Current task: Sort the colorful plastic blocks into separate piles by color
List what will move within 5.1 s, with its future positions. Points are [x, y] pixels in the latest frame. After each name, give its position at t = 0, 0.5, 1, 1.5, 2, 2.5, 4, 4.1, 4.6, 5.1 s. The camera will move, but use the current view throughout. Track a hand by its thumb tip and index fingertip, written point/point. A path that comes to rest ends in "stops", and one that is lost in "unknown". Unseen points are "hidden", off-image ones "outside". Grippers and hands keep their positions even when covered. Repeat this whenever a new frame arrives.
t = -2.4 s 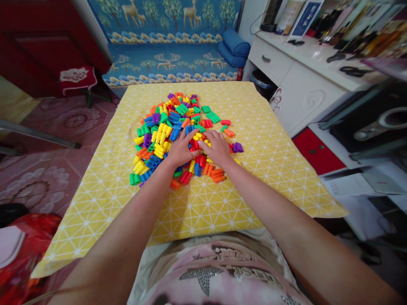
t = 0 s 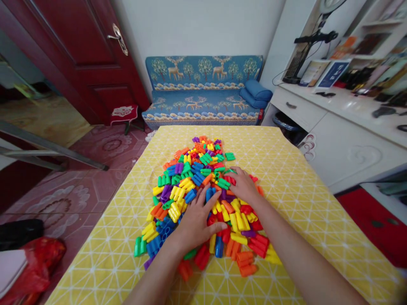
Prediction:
green plastic block: hidden hidden [221, 180] [249, 153] hidden hidden [258, 151] stops
green plastic block: [230, 156] [230, 156] [230, 156] [230, 156] [228, 154] [248, 150] stops
green plastic block: hidden hidden hidden [213, 159] [213, 159] [213, 159] [213, 159] [215, 159] [228, 153] [252, 164]
left hand: [226, 225]/[222, 193] [218, 184]/[214, 168] [219, 190]/[216, 170] [218, 190]/[216, 175] stops
right hand: [230, 184]/[224, 175] [224, 172]/[224, 164] [220, 187]/[213, 175] [245, 153]/[246, 153] [229, 155]/[230, 151] [246, 156]/[245, 149] [225, 157]/[225, 151] [215, 163]/[216, 154] [225, 154]/[227, 152] [249, 168]/[250, 160]

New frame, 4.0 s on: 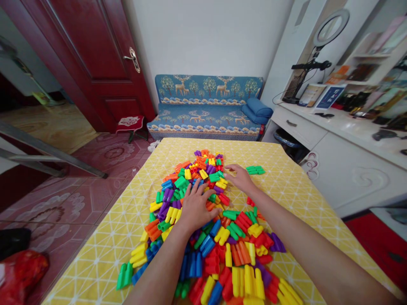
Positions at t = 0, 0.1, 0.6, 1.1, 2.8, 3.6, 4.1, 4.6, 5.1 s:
green plastic block: [216, 176] [217, 176] [230, 171] [255, 182] hidden [267, 172] stops
green plastic block: hidden hidden [222, 181] [222, 181] [222, 181] [222, 181] [242, 179] [240, 182] [240, 168]
right hand: [227, 174]/[227, 168] [216, 179]/[217, 170] [226, 171]/[228, 169] [251, 186]/[252, 177] unknown

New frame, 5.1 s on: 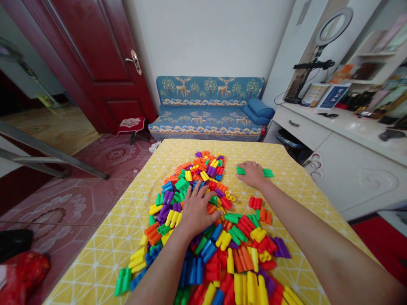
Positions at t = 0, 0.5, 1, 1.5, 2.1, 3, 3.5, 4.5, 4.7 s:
green plastic block: hidden hidden hidden hidden hidden [232, 218] [232, 218] [243, 199] [253, 177]
right hand: [238, 175]/[237, 167] [243, 174]/[244, 166] [246, 175]/[248, 168] [246, 175]/[248, 167] [247, 176]/[246, 167] [252, 176]/[255, 167] [234, 194]/[226, 184] [241, 197]/[240, 195] [253, 175]/[253, 174]

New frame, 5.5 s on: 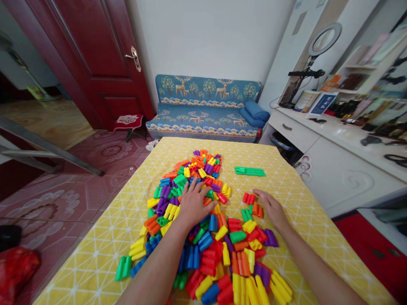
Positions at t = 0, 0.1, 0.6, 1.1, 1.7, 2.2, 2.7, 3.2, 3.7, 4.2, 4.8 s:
pile of colorful plastic blocks: [200, 227] [200, 228] [188, 224] [186, 219] [187, 230] [185, 230] [187, 223] stops
green plastic block: hidden hidden hidden hidden hidden hidden hidden [222, 208] [225, 206] [252, 195] [253, 167]
left hand: [215, 202]/[213, 190] [215, 202]/[213, 190] [205, 194]/[205, 182] [210, 200]/[208, 187] [208, 199]/[205, 182] [206, 198]/[205, 186] [201, 197]/[201, 183] [201, 195]/[201, 185] [203, 200]/[205, 191] stops
right hand: [259, 194]/[251, 190] [255, 198]/[246, 193] [208, 185]/[204, 177] [214, 154]/[216, 152] [236, 256]/[230, 218] [221, 258]/[237, 222] [208, 212]/[205, 194] [224, 200]/[219, 196] [221, 208]/[217, 199] [252, 199]/[249, 189] [257, 168]/[253, 165]

